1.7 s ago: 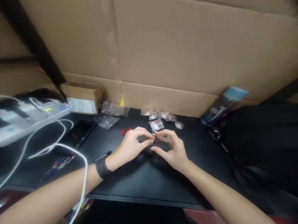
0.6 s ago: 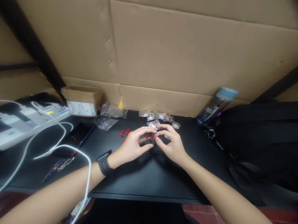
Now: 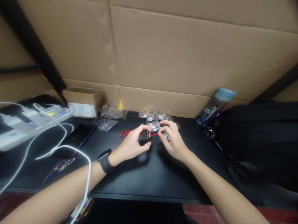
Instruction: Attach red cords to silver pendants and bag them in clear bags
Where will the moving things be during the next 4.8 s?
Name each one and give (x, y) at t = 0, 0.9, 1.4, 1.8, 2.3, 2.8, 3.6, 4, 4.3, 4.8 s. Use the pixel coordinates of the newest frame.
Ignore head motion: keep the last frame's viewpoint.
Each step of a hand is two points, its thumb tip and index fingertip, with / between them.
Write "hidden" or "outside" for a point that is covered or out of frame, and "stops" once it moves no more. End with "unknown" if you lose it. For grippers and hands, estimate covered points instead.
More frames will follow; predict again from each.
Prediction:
round silver pendant: (149, 136) (149, 152) (151, 146) (145, 132) (148, 134) (149, 136) (154, 135) (154, 134) (156, 133) (163, 127)
round silver pendant with red cord: (167, 136) (167, 136) (167, 136) (160, 130) (150, 134) (150, 136) (155, 135) (155, 134) (157, 133) (165, 127)
red cord loop: (155, 134) (150, 151) (150, 144) (145, 131) (146, 132) (147, 133) (150, 133) (150, 134) (152, 132) hidden
small clear plastic bag: (106, 124) (106, 124) (106, 124) (106, 124) (106, 124) (106, 124) (109, 125) (110, 123) (129, 126) (155, 142)
left hand: (150, 143)/(152, 133) (152, 152)/(153, 151) (151, 143)/(151, 146) (146, 129)/(146, 130) (150, 132)/(150, 134) (150, 134)/(152, 133) (98, 128)/(118, 121) (109, 121)/(118, 119) (129, 124)/(133, 116) (152, 139)/(153, 140)
right hand: (160, 134)/(159, 135) (172, 135)/(168, 131) (167, 134)/(168, 136) (164, 130)/(162, 131) (155, 137)/(149, 134) (151, 143)/(149, 132) (155, 140)/(151, 131) (155, 140)/(151, 131) (157, 138)/(153, 129) (164, 132)/(161, 122)

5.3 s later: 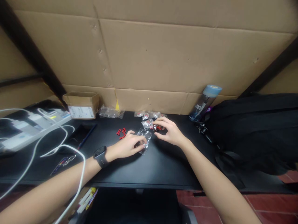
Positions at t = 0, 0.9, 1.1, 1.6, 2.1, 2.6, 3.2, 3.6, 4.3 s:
round silver pendant: (155, 128) (153, 140) (154, 141) (153, 140) (151, 138) (150, 141) (148, 144) (147, 144) (147, 136)
small clear plastic bag: (144, 141) (146, 142) (144, 145) (142, 147) (141, 147) (140, 148) (140, 148) (140, 148) (142, 142)
left hand: (145, 146)/(146, 146) (142, 141)/(150, 137) (142, 138)/(150, 138) (148, 139)/(149, 140) (147, 139)/(148, 140) (148, 140)/(149, 139) (148, 140)/(148, 133) (148, 141)/(148, 133) (145, 134)/(143, 126)
right hand: (157, 133)/(152, 124) (155, 145)/(150, 138) (155, 146)/(149, 138) (153, 145)/(149, 138) (154, 143)/(150, 136) (152, 147)/(149, 138) (152, 142)/(145, 140) (153, 137)/(151, 133) (152, 137)/(151, 129)

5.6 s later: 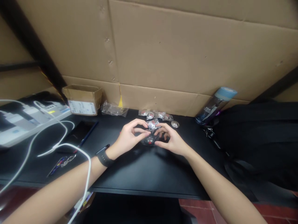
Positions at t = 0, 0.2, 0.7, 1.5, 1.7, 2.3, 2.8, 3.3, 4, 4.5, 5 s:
small clear plastic bag: (150, 138) (150, 139) (152, 139) (153, 143) (153, 143) (154, 143) (152, 144) (153, 141) (151, 139) (148, 134) (150, 116)
left hand: (149, 134)/(146, 128) (148, 136)/(147, 125) (149, 138)/(150, 129) (144, 138)/(151, 139) (144, 144)/(155, 142) (148, 147)/(156, 147) (146, 151)/(152, 154) (147, 142)/(152, 143) (148, 137)/(151, 138) (144, 134)/(148, 132) (127, 122)/(130, 122)
right hand: (156, 142)/(155, 126) (154, 140)/(153, 130) (156, 139)/(156, 130) (158, 139)/(156, 140) (159, 139)/(156, 140) (157, 144)/(157, 145) (157, 149)/(158, 145) (155, 145)/(156, 141) (157, 140)/(156, 143) (153, 136)/(152, 137) (153, 112)/(153, 114)

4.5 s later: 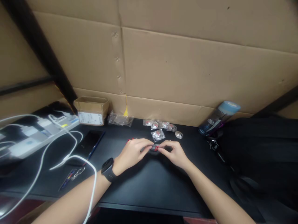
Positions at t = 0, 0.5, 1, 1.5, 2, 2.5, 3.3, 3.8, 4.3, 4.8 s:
small clear plastic bag: (155, 148) (154, 126) stops
round silver pendant: (179, 134) (178, 133) (178, 131) (178, 134) (179, 133) (169, 139) (162, 145) (159, 151) stops
red cord loop: hidden hidden hidden hidden hidden (134, 148) (149, 148) (156, 150) (156, 152) (156, 153)
left hand: (150, 147)/(154, 145) (133, 133)/(135, 133) (134, 135)/(137, 135) (134, 134)/(136, 134) (132, 134)/(135, 134) (136, 153)/(131, 147) (148, 149)/(145, 150) (153, 150)/(155, 150) (154, 153)/(156, 152) (155, 154)/(158, 152)
right hand: (158, 148)/(158, 149) (158, 121)/(157, 124) (176, 128)/(172, 125) (178, 137)/(179, 130) (180, 136)/(180, 130) (171, 144)/(169, 135) (164, 152)/(162, 142) (161, 158)/(158, 144) (160, 161)/(158, 146) (159, 161)/(158, 147)

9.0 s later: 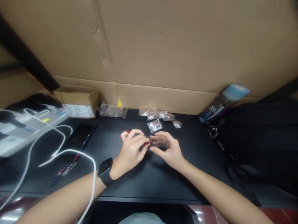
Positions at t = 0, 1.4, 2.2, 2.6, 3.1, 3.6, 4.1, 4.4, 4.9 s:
round silver pendant: (151, 142) (151, 146) (152, 145) (153, 147) (150, 145) (155, 145) (167, 135) (167, 136) (165, 140)
red cord loop: hidden (151, 147) (149, 147) (149, 150) (155, 146) (158, 142) (169, 134) (169, 135) (166, 140)
left hand: (147, 142)/(149, 144) (152, 147)/(152, 149) (156, 155)/(157, 140) (155, 157)/(156, 143) (153, 154)/(154, 140) (149, 143)/(151, 131) (125, 114)/(125, 111) (147, 135)/(149, 132) (136, 128)/(138, 128)
right hand: (150, 151)/(155, 135) (156, 149)/(152, 149) (157, 147)/(157, 148) (157, 148)/(157, 149) (160, 148)/(159, 148) (163, 142)/(158, 143) (173, 133)/(172, 134) (170, 135)/(171, 132) (177, 128)/(176, 121)

